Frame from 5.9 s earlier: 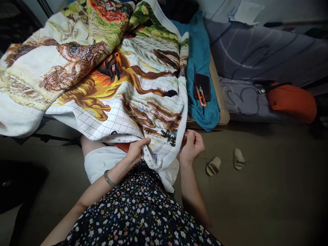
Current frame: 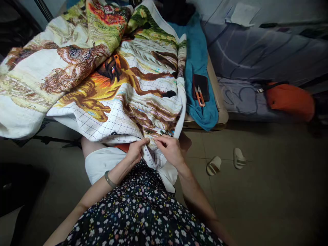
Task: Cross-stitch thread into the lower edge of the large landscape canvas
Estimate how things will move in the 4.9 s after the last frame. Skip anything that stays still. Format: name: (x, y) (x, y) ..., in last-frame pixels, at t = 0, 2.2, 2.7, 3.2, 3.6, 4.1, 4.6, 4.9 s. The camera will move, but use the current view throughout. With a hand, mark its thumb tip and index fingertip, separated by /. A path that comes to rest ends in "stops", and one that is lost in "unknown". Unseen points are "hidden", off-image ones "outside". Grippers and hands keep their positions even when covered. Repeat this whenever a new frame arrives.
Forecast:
needle with thread: (152, 139) hidden hidden hidden (151, 136) (159, 135) (152, 138) (151, 138)

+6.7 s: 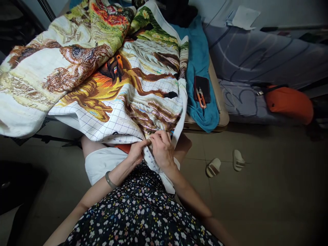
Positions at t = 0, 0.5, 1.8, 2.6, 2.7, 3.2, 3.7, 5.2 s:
right hand: (152, 138)/(148, 139) (153, 145)/(147, 145) (156, 139)/(151, 139) (156, 138)/(152, 135) (154, 138)/(148, 136) (156, 133)/(153, 134) (158, 138)/(154, 138) (155, 140)/(151, 140)

